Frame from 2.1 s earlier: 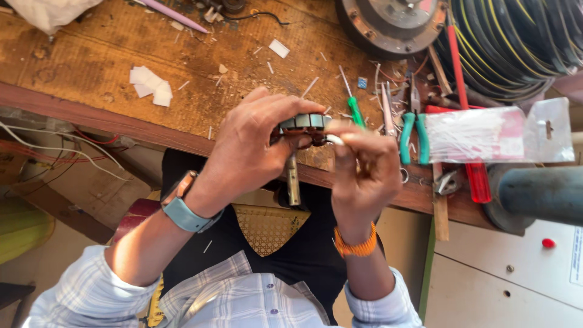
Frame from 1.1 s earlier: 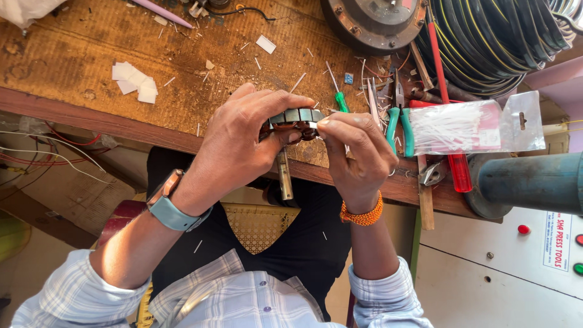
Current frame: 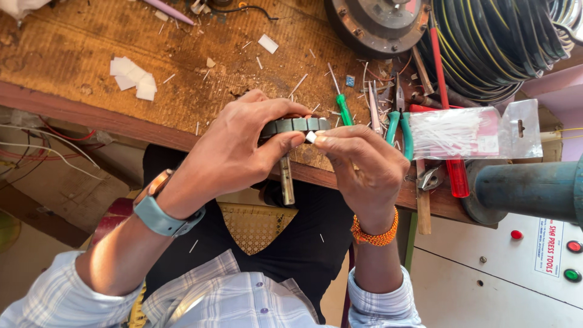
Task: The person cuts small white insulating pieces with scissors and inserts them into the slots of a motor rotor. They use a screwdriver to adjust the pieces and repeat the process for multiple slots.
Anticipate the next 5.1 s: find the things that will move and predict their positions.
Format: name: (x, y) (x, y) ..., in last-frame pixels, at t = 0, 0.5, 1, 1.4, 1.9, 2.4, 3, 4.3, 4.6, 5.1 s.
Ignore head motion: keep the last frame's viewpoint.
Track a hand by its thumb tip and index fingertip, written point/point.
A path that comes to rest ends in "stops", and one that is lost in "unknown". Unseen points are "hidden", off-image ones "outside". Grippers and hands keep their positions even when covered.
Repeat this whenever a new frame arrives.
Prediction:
copper-wound motor rotor with shaft: (291, 127) (294, 126) (295, 123) (289, 154) (280, 163) (275, 165) (277, 166) (277, 136) (271, 133) (274, 111)
small white insulating piece: (311, 137) (310, 133) (308, 131) (298, 162) (287, 174) (283, 172) (287, 173) hidden hidden hidden
left hand: (298, 140)/(302, 114) (300, 137)/(306, 108) (299, 137)/(303, 109) (290, 175)/(302, 136) (291, 179)/(277, 139) (292, 187)/(274, 151) (297, 183)/(273, 155) (282, 150)/(278, 120) (275, 157)/(272, 117) (268, 126)/(277, 96)
right hand: (320, 141)/(322, 137) (319, 140)/(320, 133) (318, 135)/(314, 130) (295, 166)/(317, 136) (289, 174)/(300, 142) (283, 176)/(293, 150) (287, 175)/(295, 153) (290, 144)/(303, 123) (286, 142)/(300, 119) (279, 155)/(312, 114)

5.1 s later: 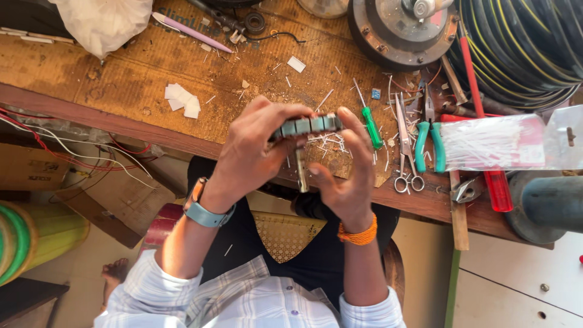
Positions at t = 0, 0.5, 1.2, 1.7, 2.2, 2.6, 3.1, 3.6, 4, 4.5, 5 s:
copper-wound motor rotor with shaft: (304, 127) (304, 110) (303, 128) (300, 128) (304, 127) (294, 105) (301, 109) (302, 114) (318, 122) (304, 110) (304, 110)
steel scissors: (404, 146) (404, 146) (404, 146) (404, 146) (404, 146) (404, 146) (404, 146) (404, 146) (404, 146) (405, 144) (410, 169)
left hand: (299, 140)/(306, 112) (298, 122)/(304, 92) (291, 144)/(296, 102) (284, 149)/(292, 108) (298, 161)/(315, 121) (302, 119)/(275, 39) (303, 124)/(310, 71) (305, 126)/(316, 94) (321, 127)/(335, 102) (309, 152)/(312, 75) (208, 150)/(199, 118)
right hand: (309, 167)/(340, 128) (325, 142)/(319, 119) (322, 167)/(345, 137) (314, 161)/(338, 122) (315, 161)/(337, 130) (317, 139)/(318, 109) (331, 140)/(325, 112) (328, 132)/(327, 122) (395, 159)/(384, 149) (405, 184)/(418, 173) (413, 213)/(434, 197)

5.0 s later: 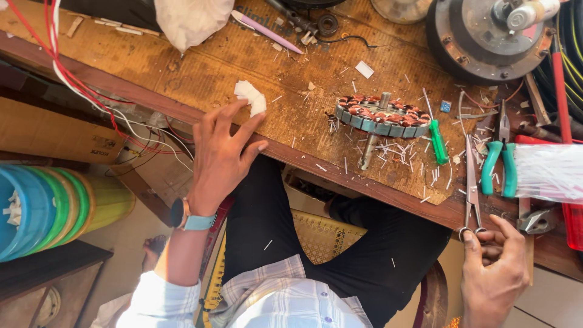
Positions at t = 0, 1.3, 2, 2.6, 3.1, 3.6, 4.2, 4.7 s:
small white insulating piece: hidden (323, 165) (329, 201) (312, 203) (307, 200) (295, 188) (327, 201) (331, 201)
steel scissors: (472, 190) (395, 233) (341, 239) (329, 241) (327, 240) (331, 231) (342, 244) (343, 237)
left hand: (266, 147)/(262, 116) (317, 167)/(320, 158) (325, 200)/(325, 196) (309, 198)/(310, 199) (304, 195)/(305, 196) (291, 188)/(293, 186) (322, 199)/(323, 194) (328, 198)/(329, 194)
right hand: (466, 235)/(494, 222) (354, 231)/(352, 218) (333, 295)/(316, 256) (328, 291)/(316, 268) (327, 288)/(321, 273) (326, 273)/(322, 265) (330, 298)/(312, 252) (332, 291)/(318, 255)

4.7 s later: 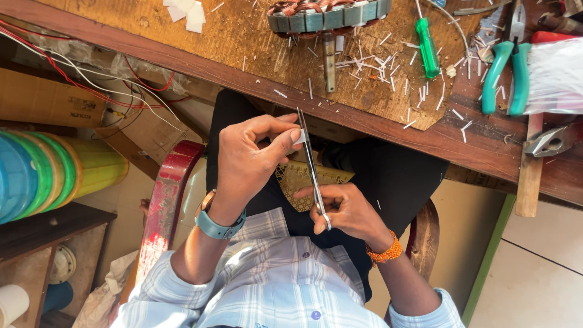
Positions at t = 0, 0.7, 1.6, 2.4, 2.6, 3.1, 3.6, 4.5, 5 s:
small white insulating piece: (300, 137) (295, 143) (295, 140) (336, 122) (343, 120) (349, 120) (351, 118) (346, 132) (334, 131)
steel scissors: (313, 175) (308, 176) (304, 169) (335, 162) (342, 159) (350, 157) (352, 155) (444, 164) (477, 76)
left hand: (295, 132)/(299, 129) (290, 137)/(294, 132) (292, 134)/(295, 127) (333, 116)/(334, 117) (341, 113)/(341, 115) (347, 113)/(347, 116) (349, 110)/(349, 112) (337, 129)/(347, 115) (324, 129)/(331, 127)
right hand: (309, 233)/(298, 199) (304, 236)/(292, 199) (300, 231)/(286, 191) (321, 219)/(314, 180) (333, 218)/(319, 178) (341, 213)/(324, 179) (341, 209)/(325, 178) (410, 209)/(419, 170) (445, 106)/(451, 78)

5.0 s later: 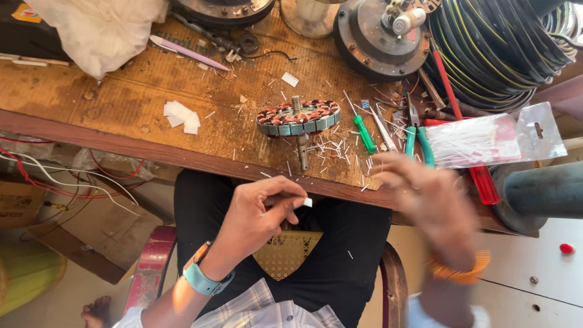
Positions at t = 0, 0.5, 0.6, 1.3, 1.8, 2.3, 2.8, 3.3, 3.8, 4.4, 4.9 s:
small white insulating piece: (307, 202) (305, 184) (309, 191) (304, 187) (311, 173) (309, 182) (299, 182) (298, 196) (292, 186) (292, 191) (295, 191)
left hand: (299, 201)/(303, 199) (298, 185)/(301, 176) (303, 191)/(306, 187) (292, 185)/(293, 180) (301, 187)/(301, 168) (299, 187)/(302, 174) (293, 185)/(291, 176) (289, 200)/(292, 194) (285, 188)/(283, 185) (281, 192)/(281, 182) (279, 192)/(291, 182)
right hand: (381, 176)/(380, 157) (306, 186)/(311, 179) (311, 192)/(319, 188) (306, 187)/(311, 177) (312, 172)/(313, 171) (310, 180)/(314, 171) (302, 183)/(306, 178) (301, 202)/(307, 196) (298, 186)/(297, 179) (294, 187)/(304, 184) (299, 193)/(302, 183)

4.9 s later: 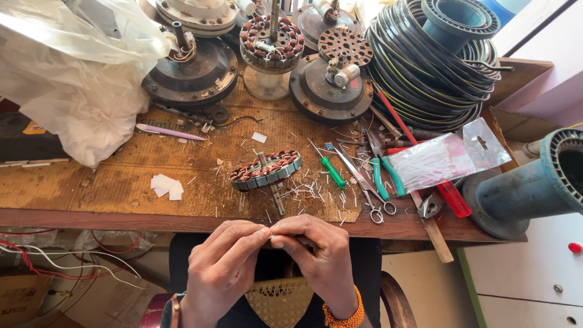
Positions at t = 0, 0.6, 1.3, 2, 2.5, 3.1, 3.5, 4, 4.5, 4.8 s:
small white insulating piece: (271, 236) (275, 231) (280, 231) (285, 235) (272, 237) (275, 234) (280, 240) (288, 271) (320, 231) (346, 225)
left hand: (257, 239)/(263, 228) (265, 239)/(268, 230) (270, 242)/(273, 233) (278, 248)/(277, 235) (266, 237)/(266, 230) (269, 236)/(265, 230) (276, 254)/(279, 235) (281, 280)/(279, 277) (283, 237)/(272, 192) (273, 181)/(265, 148)
right hand: (275, 237)/(277, 227) (280, 235)/(279, 226) (287, 235)/(286, 228) (290, 234)/(292, 230) (278, 238)/(281, 231) (278, 238)/(283, 229) (288, 239)/(289, 234) (296, 269)/(294, 270) (326, 238)/(320, 234) (350, 232)/(346, 224)

